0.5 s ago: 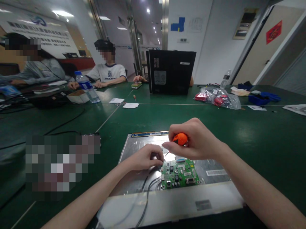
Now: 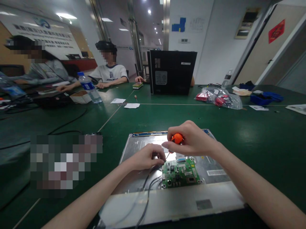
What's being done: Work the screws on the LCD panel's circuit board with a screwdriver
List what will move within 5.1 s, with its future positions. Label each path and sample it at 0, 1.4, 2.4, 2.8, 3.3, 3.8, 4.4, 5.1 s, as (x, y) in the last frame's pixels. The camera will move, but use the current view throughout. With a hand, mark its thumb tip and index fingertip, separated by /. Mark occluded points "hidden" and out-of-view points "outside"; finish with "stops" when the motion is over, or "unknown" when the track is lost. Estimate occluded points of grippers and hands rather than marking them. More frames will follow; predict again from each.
orange and black screwdriver: (175, 140) (168, 142) (166, 142) stops
right hand: (164, 147)/(172, 147) (162, 149)/(160, 140) (165, 148)/(157, 138) (167, 150)/(159, 139) (163, 147)/(158, 137) (163, 147)/(157, 138) (163, 145)/(156, 135) (165, 147)/(155, 134)

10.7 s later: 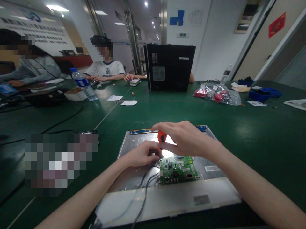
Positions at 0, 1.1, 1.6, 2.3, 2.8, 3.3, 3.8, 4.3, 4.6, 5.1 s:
right hand: (160, 144)/(152, 132) (159, 145)/(155, 134) (161, 145)/(158, 136) (163, 142)/(157, 136) (165, 143)/(158, 136) (166, 143)/(159, 136) (166, 144)/(158, 137) (166, 144)/(159, 136) (161, 142)/(160, 136) (160, 142)/(159, 136)

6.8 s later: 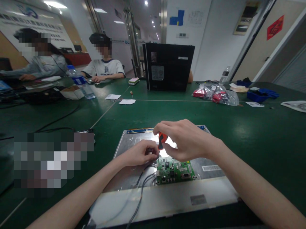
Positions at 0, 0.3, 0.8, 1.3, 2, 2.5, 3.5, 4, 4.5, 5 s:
right hand: (165, 145)/(156, 138) (158, 143)/(155, 136) (163, 146)/(155, 141) (157, 146)/(160, 139) (159, 148)/(159, 141) (158, 146)/(158, 142) (162, 148)/(154, 142) (162, 152)/(158, 146) (156, 149)/(157, 142) (156, 145)/(160, 142)

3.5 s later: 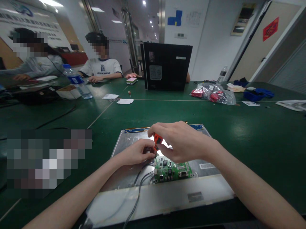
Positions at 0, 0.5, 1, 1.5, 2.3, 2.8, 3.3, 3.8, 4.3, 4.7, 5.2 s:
right hand: (159, 146)/(152, 140) (159, 150)/(155, 144) (154, 147)/(154, 140) (153, 143)/(157, 140) (153, 145)/(159, 136) (156, 142)/(149, 139) (149, 140)/(151, 139) (159, 141)/(151, 131) (143, 140)/(147, 141) (145, 134)/(152, 135) (145, 127)/(150, 128)

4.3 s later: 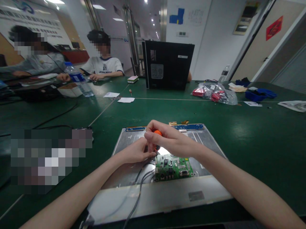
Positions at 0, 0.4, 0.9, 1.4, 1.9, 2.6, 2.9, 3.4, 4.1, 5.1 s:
right hand: (145, 138)/(149, 140) (147, 132)/(154, 133) (147, 125)/(152, 126) (153, 121)/(154, 133) (156, 115)/(150, 126) (161, 113)/(150, 130) (156, 119)/(155, 127) (158, 117)/(150, 131) (158, 117)/(151, 127) (153, 128)/(151, 134)

